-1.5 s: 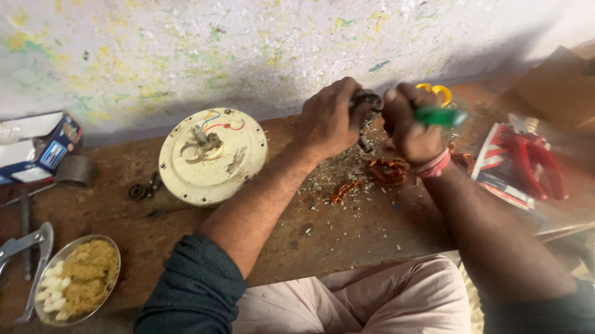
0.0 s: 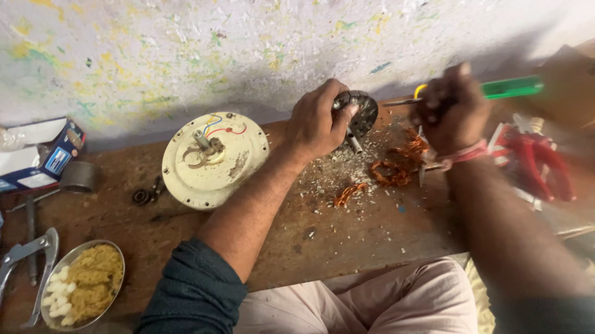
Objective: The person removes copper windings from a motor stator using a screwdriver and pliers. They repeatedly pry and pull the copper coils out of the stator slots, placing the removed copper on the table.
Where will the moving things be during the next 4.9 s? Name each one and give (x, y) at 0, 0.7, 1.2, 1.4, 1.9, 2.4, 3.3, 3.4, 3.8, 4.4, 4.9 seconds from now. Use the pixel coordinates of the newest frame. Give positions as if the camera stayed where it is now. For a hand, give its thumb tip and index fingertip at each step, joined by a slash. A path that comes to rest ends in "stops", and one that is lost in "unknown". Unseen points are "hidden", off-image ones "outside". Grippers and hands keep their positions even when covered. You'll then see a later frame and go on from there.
round dark metal motor stator with shaft: (355, 115) (349, 118) (349, 120) (348, 120) (340, 126) (358, 116) (360, 118) (360, 117) (364, 123) (362, 116) (364, 115)
green-handled screwdriver: (478, 92) (450, 114) (440, 134) (466, 122) (465, 110) (463, 118) (430, 143) (431, 141) (418, 138) (448, 117) (410, 142)
left hand: (355, 105)/(346, 101) (354, 100)/(333, 101) (354, 107)/(346, 110) (343, 87)/(340, 99) (327, 90)/(329, 105) (355, 97)/(351, 107) (359, 95)/(350, 112) (360, 97)/(349, 113) (364, 99)/(354, 113) (360, 94)/(349, 108) (361, 96)/(351, 107)
right hand: (465, 67)/(447, 95) (431, 91)/(422, 114) (411, 117)/(411, 135) (450, 88)/(430, 111) (450, 81)/(437, 104) (441, 97)/(428, 117) (405, 118)/(405, 133) (409, 117)/(407, 130) (393, 108)/(393, 128) (425, 96)/(414, 121) (388, 112)/(395, 130)

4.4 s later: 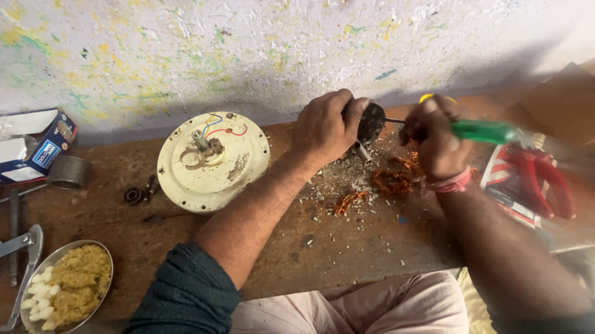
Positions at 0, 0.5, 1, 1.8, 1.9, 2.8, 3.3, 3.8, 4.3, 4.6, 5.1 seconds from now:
green-handled screwdriver: (455, 128) (414, 151) (432, 132) (490, 105) (488, 106) (471, 126) (467, 117) (396, 159) (466, 119) (474, 100) (469, 115)
left hand: (365, 101)/(353, 114) (366, 102)/(354, 113) (369, 105)/(355, 117) (356, 102)/(356, 106) (354, 101)/(358, 95) (362, 114)/(356, 111) (365, 119)/(360, 115) (361, 116)/(356, 120) (363, 118)/(358, 113) (363, 123)/(358, 118) (356, 114)/(351, 109)
right hand: (433, 106)/(419, 130) (393, 121)/(399, 139) (404, 112)/(406, 129) (476, 79)/(454, 107) (477, 78)/(457, 107) (448, 105)/(437, 124) (442, 92)/(430, 115) (376, 129)/(386, 142) (442, 98)/(428, 123) (454, 77)/(444, 106) (449, 91)/(439, 120)

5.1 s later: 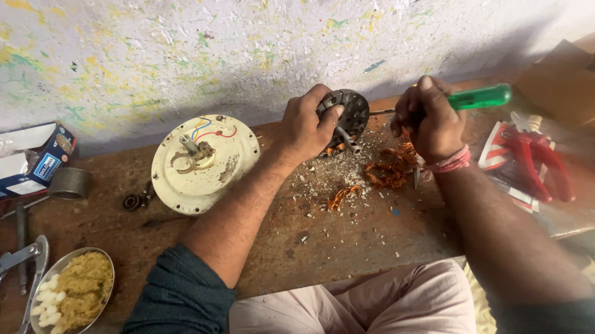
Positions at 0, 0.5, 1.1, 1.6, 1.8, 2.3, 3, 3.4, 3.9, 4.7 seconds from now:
green-handled screwdriver: (448, 102) (446, 99) (443, 91) (421, 118) (430, 111) (435, 95) (433, 100) (407, 122) (408, 129) (424, 116)
right hand: (426, 80)/(420, 109) (427, 76)/(417, 100) (430, 72)/(420, 97) (398, 97)/(398, 124) (406, 88)/(402, 119) (423, 72)/(409, 96) (419, 77)/(405, 101) (387, 97)/(379, 118) (385, 111)/(382, 129) (397, 96)/(390, 117)

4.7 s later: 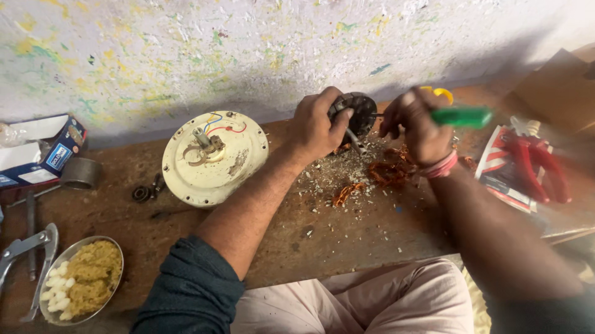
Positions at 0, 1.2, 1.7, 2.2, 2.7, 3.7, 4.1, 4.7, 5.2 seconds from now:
green-handled screwdriver: (433, 117) (466, 93) (483, 98) (414, 126) (416, 129) (444, 95) (408, 120) (418, 128) (490, 109)
left hand: (348, 112)/(342, 108) (360, 127)/(358, 115) (355, 118)/(350, 112) (352, 125)/(350, 109) (356, 124)/(353, 111) (360, 123)/(357, 106) (359, 126)/(357, 113) stops
right hand: (408, 97)/(399, 117) (441, 71)/(427, 98) (446, 85)/(432, 110) (395, 123)/(408, 134) (379, 112)/(385, 124) (432, 72)/(425, 100) (389, 106)/(391, 120) (389, 107)/(389, 124) (459, 95)/(466, 105)

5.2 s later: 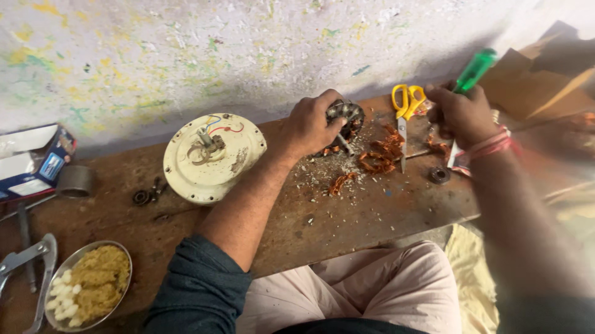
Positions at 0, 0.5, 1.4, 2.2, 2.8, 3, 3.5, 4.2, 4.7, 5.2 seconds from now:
green-handled screwdriver: (460, 88) (444, 129) (434, 121) stops
red-handled pliers: hidden hidden (503, 128) (397, 143) (402, 138) (400, 137) (394, 133) (399, 138) (395, 144) (395, 145)
left hand: (343, 120)/(341, 107) (342, 121)/(343, 110) (335, 126)/(345, 111) (344, 128)/(344, 117) (345, 129)/(346, 119) (346, 129)/(347, 118) (342, 125)/(345, 113) (346, 128)/(348, 119) stops
right hand: (430, 89)/(435, 98) (453, 133)/(458, 130) (501, 130)/(499, 135) (403, 165)/(401, 157) (403, 153)/(402, 149) (399, 150)/(396, 149) (403, 145)/(389, 131) (398, 160)/(398, 154) (398, 168)/(407, 158) (397, 167)/(397, 155)

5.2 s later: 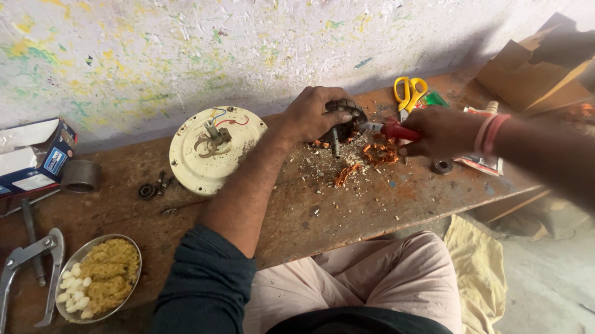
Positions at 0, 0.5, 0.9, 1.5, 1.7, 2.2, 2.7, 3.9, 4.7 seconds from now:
red-handled pliers: (400, 132) (404, 128) (404, 132) (408, 130) (404, 133) (403, 122) (478, 95) (483, 112) (483, 112)
left hand: (349, 118)/(352, 108) (356, 117)/(357, 110) (350, 117)/(354, 108) (352, 119)/(355, 109) (352, 120)/(355, 109) (349, 120)/(353, 109) (343, 105)/(342, 100) (354, 101)/(341, 97) (352, 97)/(342, 99)
right hand: (401, 154)/(400, 143) (404, 148)/(410, 141) (402, 146)/(405, 152) (396, 148)/(406, 154) (400, 152)/(410, 150) (410, 126)/(398, 108) (457, 114)/(461, 104) (351, 113)/(363, 108) (382, 85)/(381, 87)

